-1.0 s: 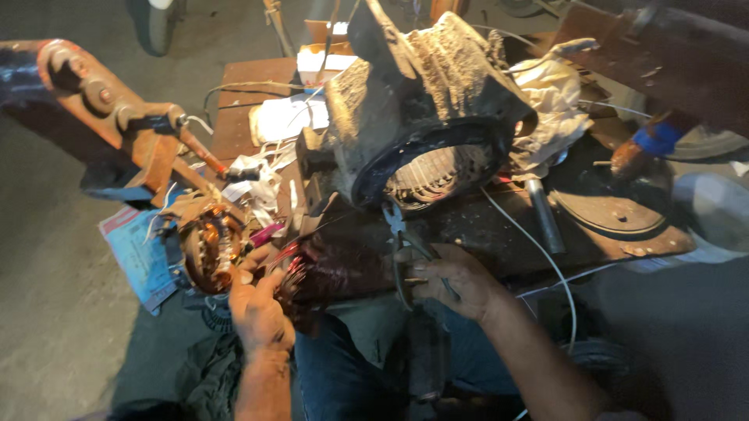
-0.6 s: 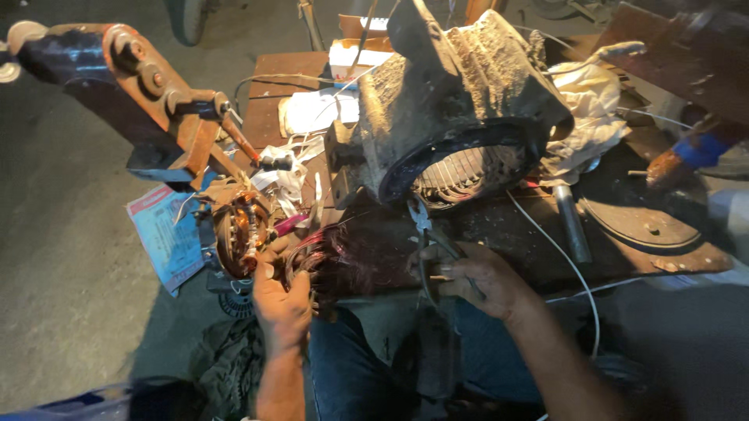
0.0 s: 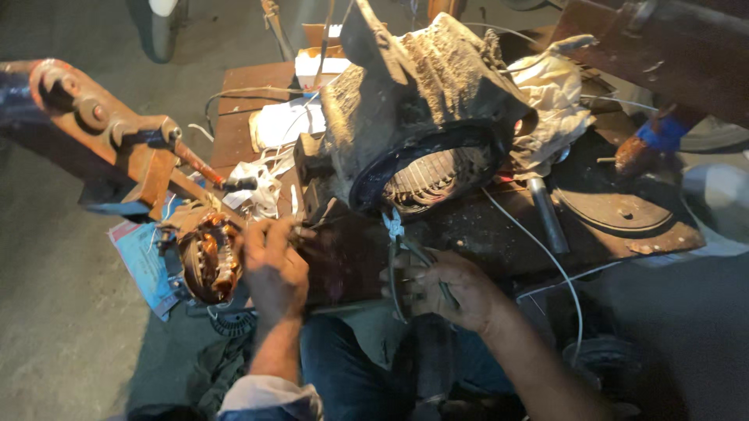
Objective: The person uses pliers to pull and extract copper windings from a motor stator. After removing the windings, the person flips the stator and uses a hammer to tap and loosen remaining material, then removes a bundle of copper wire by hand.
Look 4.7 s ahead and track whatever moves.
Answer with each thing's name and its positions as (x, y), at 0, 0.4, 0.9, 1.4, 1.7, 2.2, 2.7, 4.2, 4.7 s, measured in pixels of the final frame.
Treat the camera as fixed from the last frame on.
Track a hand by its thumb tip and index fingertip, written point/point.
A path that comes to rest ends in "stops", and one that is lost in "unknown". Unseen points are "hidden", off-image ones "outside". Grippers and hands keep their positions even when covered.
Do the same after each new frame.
dark-handled pliers: (403, 254) (402, 252) (371, 257) (374, 256) (366, 259) (397, 266) (463, 314) hidden hidden
large bundle of copper wire: (307, 243) (307, 228) (301, 232) (293, 237) (287, 241) stops
small bundle of copper wire: hidden hidden hidden hidden hidden hidden hidden (270, 358) (256, 374)
left hand: (283, 246)/(287, 222) (280, 235)/(283, 199) (418, 90)/(409, 60) (416, 91)/(398, 68) (427, 95)/(412, 72) (426, 95)/(404, 75) (375, 173)/(346, 159) (288, 393)/(284, 365) (275, 407)/(272, 378)
right hand: (426, 275)/(397, 260) (422, 257)/(397, 256) (362, 289)/(357, 270) (372, 281)/(367, 268) (337, 255)/(342, 248) (379, 276)/(382, 277) (449, 342)/(462, 334) (440, 247)/(439, 230) (455, 84)/(475, 46)

